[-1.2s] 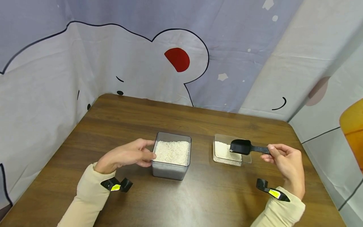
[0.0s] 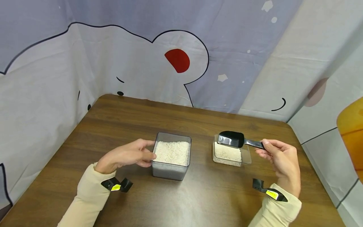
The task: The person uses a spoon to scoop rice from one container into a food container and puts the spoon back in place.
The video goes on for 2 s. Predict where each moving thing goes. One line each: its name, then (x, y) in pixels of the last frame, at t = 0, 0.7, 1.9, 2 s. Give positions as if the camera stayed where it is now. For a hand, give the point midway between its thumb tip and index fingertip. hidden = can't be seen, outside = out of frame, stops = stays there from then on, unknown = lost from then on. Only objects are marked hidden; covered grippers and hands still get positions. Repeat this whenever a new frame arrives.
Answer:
black plastic scoop: (240, 141) (214, 140) (187, 145) (186, 145)
right hand: (258, 141) (233, 136) (203, 137) (202, 137)

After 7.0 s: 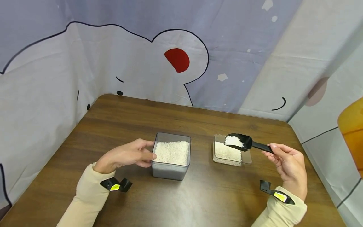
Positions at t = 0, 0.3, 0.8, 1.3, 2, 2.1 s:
black plastic scoop: hidden (248, 146) (248, 148) (243, 141) (216, 139) (210, 140)

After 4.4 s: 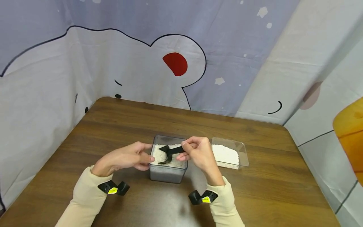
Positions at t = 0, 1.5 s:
black plastic scoop: (170, 153) (203, 141)
right hand: (179, 144) (220, 136)

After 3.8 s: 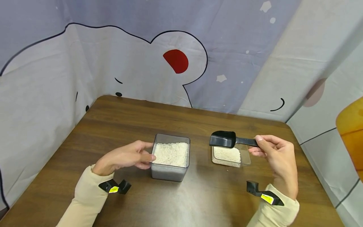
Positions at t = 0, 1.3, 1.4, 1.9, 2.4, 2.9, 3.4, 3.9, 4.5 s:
black plastic scoop: (232, 140) (182, 151) (182, 151) (179, 151) (170, 153) (170, 153) (176, 146) (182, 143) (192, 140)
right hand: (252, 138) (193, 143) (193, 143) (188, 144) (176, 147) (178, 146) (191, 140) (200, 138) (210, 136)

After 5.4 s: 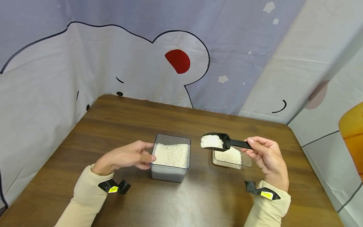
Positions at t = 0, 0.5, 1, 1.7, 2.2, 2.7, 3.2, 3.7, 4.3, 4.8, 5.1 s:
black plastic scoop: (226, 142) (244, 147) (254, 153) (257, 156) (257, 155) (256, 153) (254, 154) (252, 146) (219, 142) (193, 145) (186, 149)
right hand: (244, 141) (261, 149) (271, 157) (273, 159) (273, 158) (271, 152) (268, 150) (268, 148) (238, 140) (211, 138) (200, 141)

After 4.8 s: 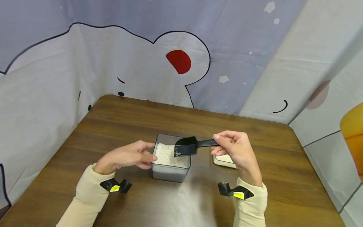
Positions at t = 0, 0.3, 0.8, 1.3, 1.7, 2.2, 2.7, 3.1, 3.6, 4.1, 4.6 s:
black plastic scoop: (193, 145) (187, 149) (185, 152) (183, 152) (172, 155) (172, 154) (173, 152) (178, 149) (184, 147) (191, 144) (210, 138)
right hand: (211, 139) (201, 141) (194, 145) (191, 145) (178, 149) (176, 149) (186, 145) (194, 143) (201, 141) (210, 140) (226, 138)

